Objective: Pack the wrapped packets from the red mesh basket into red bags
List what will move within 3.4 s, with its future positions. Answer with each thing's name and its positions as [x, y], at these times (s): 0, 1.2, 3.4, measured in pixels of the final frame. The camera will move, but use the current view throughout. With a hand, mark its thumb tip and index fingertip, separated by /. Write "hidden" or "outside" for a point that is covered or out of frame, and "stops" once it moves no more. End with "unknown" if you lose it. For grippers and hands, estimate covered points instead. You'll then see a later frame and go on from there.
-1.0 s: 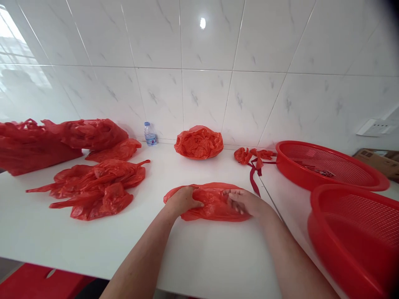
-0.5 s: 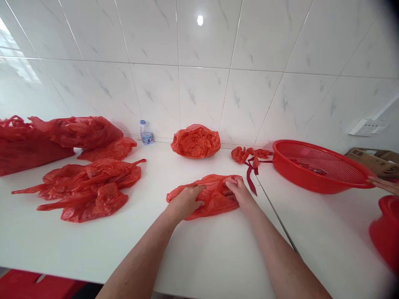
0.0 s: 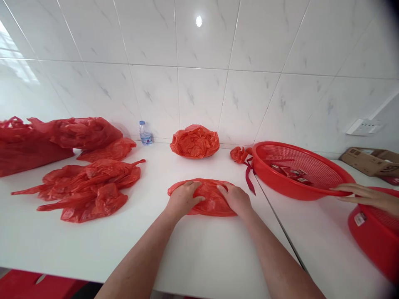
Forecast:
red plastic bag: [209, 199] [205, 198] [214, 207]
red mesh basket: [299, 172] [281, 179] [358, 267]
left hand: [203, 196]/[203, 184] [193, 182]/[194, 176] [185, 178]/[186, 177]
right hand: [220, 185]/[221, 188] [267, 197]/[269, 185] unknown

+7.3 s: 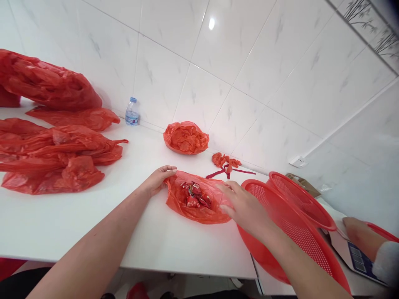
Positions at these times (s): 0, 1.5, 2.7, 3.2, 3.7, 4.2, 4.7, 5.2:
red plastic bag: [197, 199] [199, 199] [212, 200] [203, 196] [197, 182] [196, 183] [198, 186] [198, 190]
left hand: [178, 171]/[177, 170] [175, 176]/[169, 170] [182, 160]/[182, 141] [197, 183]/[195, 175] [182, 166]/[181, 162] [190, 174]/[188, 167] [189, 172]/[189, 170] [188, 178]/[188, 174]
right hand: [226, 203]/[217, 186] [230, 234]/[225, 216] [252, 217]/[249, 213] [219, 188]/[218, 179] [217, 189]/[210, 178] [207, 182]/[204, 175] [218, 181]/[216, 177] [220, 178]/[214, 177]

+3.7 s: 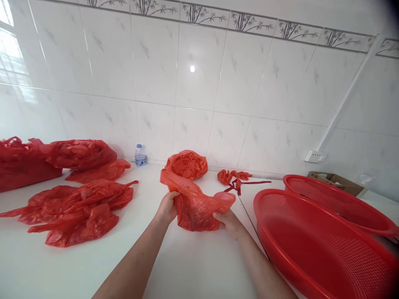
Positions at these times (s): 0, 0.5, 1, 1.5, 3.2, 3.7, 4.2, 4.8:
red plastic bag: [198, 207] [199, 208] [202, 211] [203, 215] [201, 226] stops
left hand: [182, 194]/[181, 190] [190, 200]/[189, 193] [190, 199]/[191, 196] [191, 204]/[192, 200] [195, 208]/[190, 211] stops
right hand: [216, 210]/[211, 200] [209, 205]/[207, 198] [221, 201]/[219, 197] [223, 197]/[219, 197] [217, 201]/[213, 204] stops

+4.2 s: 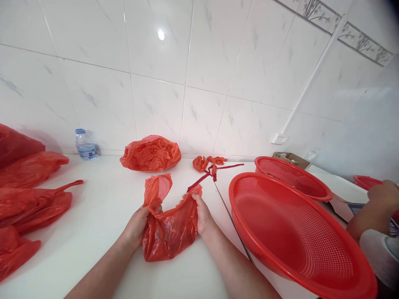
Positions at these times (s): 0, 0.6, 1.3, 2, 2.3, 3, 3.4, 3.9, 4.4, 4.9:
red plastic bag: [170, 228] [171, 228] [169, 226] [164, 236] [164, 238] [168, 243] [165, 244] [166, 243] [170, 239] [170, 228]
left hand: [161, 211]/[151, 216] [161, 211]/[152, 215] [160, 201]/[161, 204] [155, 199]/[156, 214] [160, 200]/[162, 214] [173, 217]/[176, 196] [167, 206]/[168, 212] [166, 208]/[160, 211] [170, 219]/[169, 219] [158, 213]/[161, 214]
right hand: [192, 195]/[185, 198] [192, 195]/[185, 198] [191, 194]/[191, 195] [189, 193]/[173, 201] unknown

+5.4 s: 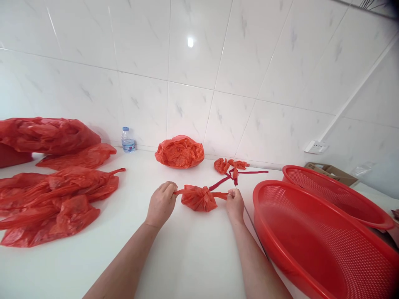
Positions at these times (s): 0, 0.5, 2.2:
red plastic bag: [199, 199] [197, 200] [87, 195]
left hand: [172, 192]/[177, 194] [184, 195]/[181, 185] [142, 225]/[149, 205]
right hand: [230, 195]/[228, 193] [221, 195]/[218, 195] [205, 201]/[201, 201]

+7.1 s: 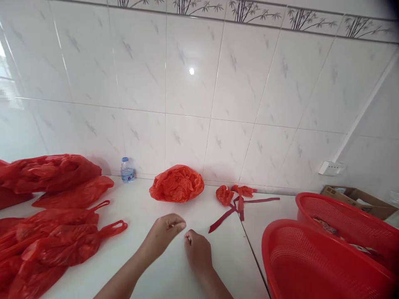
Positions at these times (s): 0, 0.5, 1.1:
left hand: [184, 225]/[184, 228] [174, 188]/[176, 181] [173, 183]/[178, 181]

